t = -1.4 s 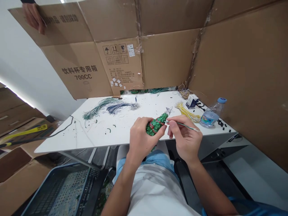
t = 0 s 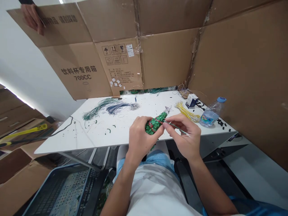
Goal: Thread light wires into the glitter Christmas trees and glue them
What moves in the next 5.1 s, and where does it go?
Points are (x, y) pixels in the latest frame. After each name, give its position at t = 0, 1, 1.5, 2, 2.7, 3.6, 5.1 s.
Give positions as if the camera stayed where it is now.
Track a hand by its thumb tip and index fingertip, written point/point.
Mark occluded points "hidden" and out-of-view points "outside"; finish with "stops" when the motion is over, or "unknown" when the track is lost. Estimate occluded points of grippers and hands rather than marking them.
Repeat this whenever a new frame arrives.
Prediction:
green glitter Christmas tree: (154, 126) (154, 126) (155, 127) (154, 128) (154, 127) (156, 133) (156, 129)
thin light wire: (176, 126) (174, 125) (169, 123) (166, 123) (164, 123) hidden hidden
left hand: (159, 125)/(155, 123) (161, 125)/(155, 124) (162, 126)/(155, 124) (162, 126)/(155, 124) (161, 126)/(155, 123) (157, 120)/(156, 121) (141, 120)/(143, 122)
right hand: (165, 124)/(165, 123) (166, 124)/(167, 124) (166, 124)/(167, 125) (165, 123)/(165, 123) (167, 124)/(165, 124) (153, 138)/(152, 116) (151, 132)/(153, 119)

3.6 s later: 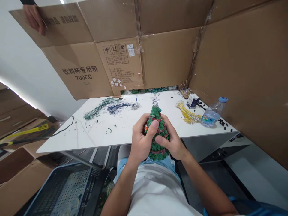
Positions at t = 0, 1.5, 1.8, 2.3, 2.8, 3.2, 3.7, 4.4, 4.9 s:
left hand: (157, 120)/(156, 121) (142, 120)/(144, 122) (142, 120)/(143, 122) (142, 119)/(144, 121) (142, 117)/(144, 120) (142, 118)/(144, 119) (143, 118)/(144, 120) (144, 122)/(147, 122) (145, 121)/(149, 121)
right hand: (154, 138)/(153, 116) (152, 132)/(154, 119) (151, 131)/(155, 120) (150, 130)/(155, 119) (150, 131)/(154, 120) (149, 131)/(154, 119) (149, 132)/(152, 123) stops

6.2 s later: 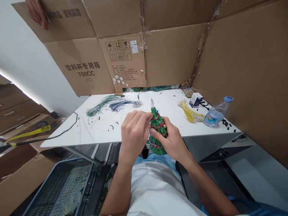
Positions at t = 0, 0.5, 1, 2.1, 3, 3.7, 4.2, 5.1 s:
left hand: (150, 118)/(153, 119) (150, 119)/(152, 120) (150, 117)/(152, 119) (149, 117)/(151, 119) (150, 115)/(153, 118) (155, 113)/(157, 114) (155, 117)/(156, 113) (152, 116)/(155, 117)
right hand: (151, 129)/(155, 123) (150, 131)/(154, 124) (151, 128)/(156, 124) (149, 129)/(154, 125) (151, 127)/(156, 123) (154, 125)/(157, 121) (154, 125)/(158, 120) (153, 126)/(158, 119)

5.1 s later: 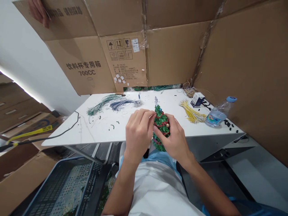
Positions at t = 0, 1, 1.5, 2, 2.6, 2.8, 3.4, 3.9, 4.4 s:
green glitter Christmas tree: (161, 127) (161, 126) (163, 124) (164, 125) (164, 126) (163, 127) (160, 133) (162, 131) (163, 128)
left hand: (154, 116)/(157, 117) (154, 116)/(158, 117) (157, 116)/(161, 114) (162, 117)/(163, 115) (158, 117)/(162, 115) (158, 117)/(160, 115) (156, 116)/(156, 113) (156, 120)/(158, 117) (156, 122)/(160, 121)
right hand: (154, 126)/(160, 118) (154, 125)/(159, 119) (157, 124)/(162, 117) (159, 125)/(162, 116) (157, 126)/(161, 117) (155, 127)/(159, 118) (154, 131)/(156, 121) (153, 136)/(157, 122) (155, 130)/(159, 117)

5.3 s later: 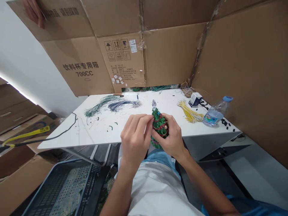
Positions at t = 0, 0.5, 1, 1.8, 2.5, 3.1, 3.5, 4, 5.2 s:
green glitter Christmas tree: (159, 127) (157, 127) (157, 127) (159, 128) (164, 125) (120, 116) (125, 117) (124, 116) (133, 122)
white hot glue gun: (144, 128) (144, 128) (144, 128) (144, 128) (144, 128) (147, 125) (147, 124) (151, 122) (149, 125)
left hand: (151, 121)/(155, 120) (150, 118)/(152, 119) (148, 119)/(150, 121) (155, 120)/(155, 117) (166, 120)/(165, 122) (110, 108)/(121, 106) (118, 109)/(128, 109) (121, 111)/(125, 113) (135, 118)/(131, 121)

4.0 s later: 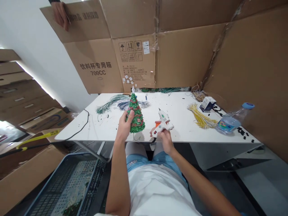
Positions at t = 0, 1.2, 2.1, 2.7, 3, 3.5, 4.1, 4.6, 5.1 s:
green glitter Christmas tree: (135, 115) (143, 121) (144, 121) (145, 122) (145, 122) (138, 117) (140, 119) (147, 119) (164, 126)
left hand: (134, 110)/(136, 112) (146, 118)/(141, 121) (147, 118)/(143, 121) (148, 118)/(143, 122) (148, 118)/(143, 122) (137, 111)/(137, 117) (129, 108)/(142, 108) (137, 109)/(154, 114) (156, 114)/(168, 117)
right hand: (157, 130)/(155, 124) (160, 127)/(153, 130) (161, 126)/(154, 131) (162, 126)/(155, 131) (161, 126)/(155, 132) (158, 127)/(158, 127) (154, 133)/(154, 131) (162, 122)/(159, 127) (174, 117)/(162, 121)

